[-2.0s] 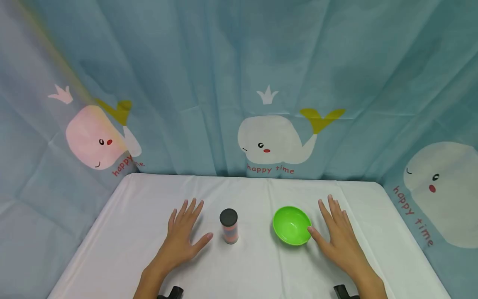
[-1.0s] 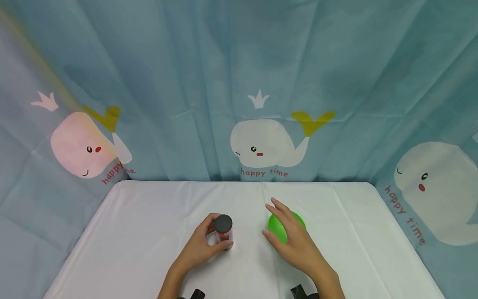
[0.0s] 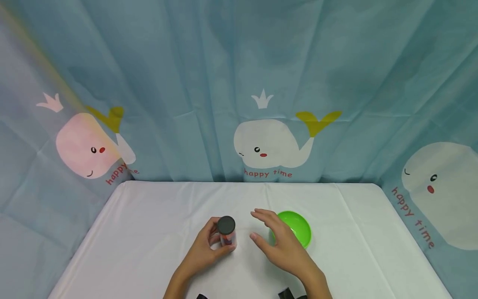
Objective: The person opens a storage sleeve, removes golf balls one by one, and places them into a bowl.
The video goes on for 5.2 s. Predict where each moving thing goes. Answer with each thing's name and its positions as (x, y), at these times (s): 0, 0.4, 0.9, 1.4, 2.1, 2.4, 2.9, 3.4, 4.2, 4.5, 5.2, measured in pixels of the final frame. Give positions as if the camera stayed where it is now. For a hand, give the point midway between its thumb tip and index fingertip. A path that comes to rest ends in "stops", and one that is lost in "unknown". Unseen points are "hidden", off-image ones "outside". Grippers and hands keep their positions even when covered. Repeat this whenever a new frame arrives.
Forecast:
clear plastic sleeve: (228, 237) (228, 236) (223, 231) (222, 232) (228, 236) (229, 237) (223, 233) (224, 233) (222, 236) (222, 234) (217, 231)
black round cap: (226, 224) (233, 226) (238, 228) (242, 235) (246, 242) (248, 243) (244, 238) (244, 237) (244, 238) (245, 233) (246, 229)
orange golf ball: (227, 234) (230, 234) (229, 229) (234, 233) (237, 240) (239, 241) (235, 236) (235, 236) (234, 237) (234, 234) (225, 228)
blue golf ball: (228, 241) (227, 240) (220, 230) (222, 232) (226, 237) (227, 238) (222, 233) (223, 234) (221, 236) (220, 235) (212, 232)
orange golf ball: hidden (224, 243) (211, 233) (213, 231) (217, 229) (218, 230) (211, 228) (212, 228) (211, 230) (208, 232) (201, 238)
left hand: (226, 236) (228, 236) (223, 235) (223, 236) (228, 242) (229, 244) (224, 238) (224, 238) (222, 241) (221, 239) (214, 234)
right hand: (245, 227) (242, 226) (235, 232) (234, 241) (238, 247) (239, 248) (237, 243) (238, 242) (238, 243) (239, 238) (239, 234)

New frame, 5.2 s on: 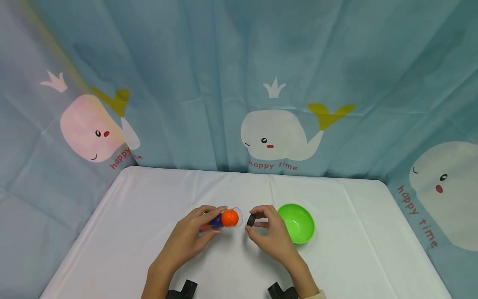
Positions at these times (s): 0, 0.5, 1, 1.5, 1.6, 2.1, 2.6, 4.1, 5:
orange golf ball: (230, 218) (229, 218) (230, 218) (229, 217) (229, 218) (229, 218) (230, 217) (239, 217) (249, 216)
orange golf ball: (206, 227) (205, 227) (206, 227) (206, 227) (205, 227) (205, 226) (206, 224) (209, 212) (206, 211)

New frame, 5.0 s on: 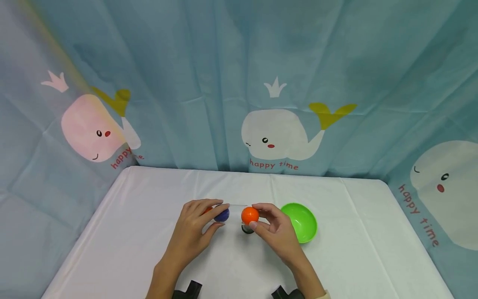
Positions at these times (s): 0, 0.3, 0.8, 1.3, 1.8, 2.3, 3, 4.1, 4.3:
orange golf ball: (250, 216) (254, 214) (268, 211) (280, 209) (298, 208) (300, 211) (298, 214) (298, 220) (298, 220)
orange golf ball: (208, 211) hidden hidden hidden hidden (209, 220) hidden (211, 221) hidden
right hand: (246, 217) (250, 216) (264, 213) (278, 211) (295, 210) (296, 211) (293, 216) (286, 213) (277, 214)

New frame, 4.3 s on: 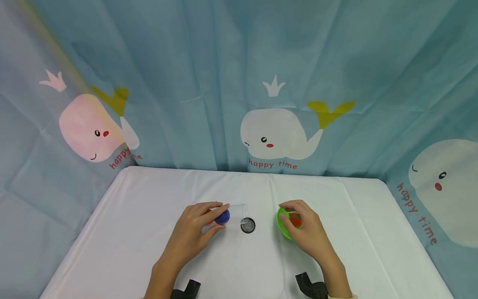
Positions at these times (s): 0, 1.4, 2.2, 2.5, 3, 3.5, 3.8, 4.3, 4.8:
blue golf ball: (223, 216) (226, 217) (223, 218) (227, 218) (246, 219) (250, 216) (258, 213) (274, 208) (286, 209)
orange golf ball: hidden (212, 214) (210, 214) (212, 213) (229, 217) (228, 216) (218, 215) (210, 212) (210, 212)
right hand: (276, 213) (246, 218) (242, 220) (242, 221) (240, 219) (246, 217) (255, 214) (271, 209) (282, 209)

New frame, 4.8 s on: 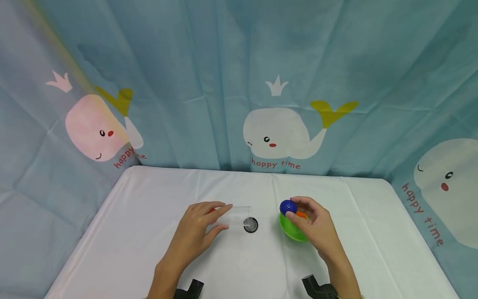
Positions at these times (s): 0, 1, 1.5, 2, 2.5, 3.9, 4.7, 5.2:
blue golf ball: (288, 208) (291, 211) (285, 220) (296, 230) stops
right hand: (285, 208) (286, 214) (289, 215) (289, 212) (278, 213) (250, 220) stops

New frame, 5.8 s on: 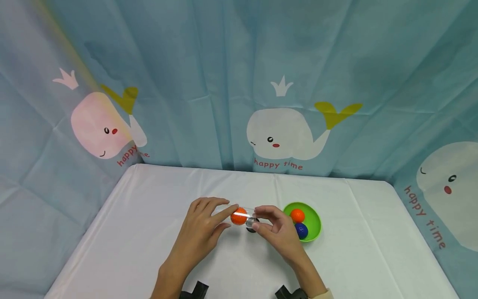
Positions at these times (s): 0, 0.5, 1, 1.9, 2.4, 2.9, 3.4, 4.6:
orange golf ball: (239, 216) (255, 219) (258, 218) (274, 210) (290, 207) (298, 209) (309, 213) (314, 216)
right hand: (249, 219) (250, 220) (254, 219) (272, 211) (288, 208) (296, 209) (306, 213) (310, 217)

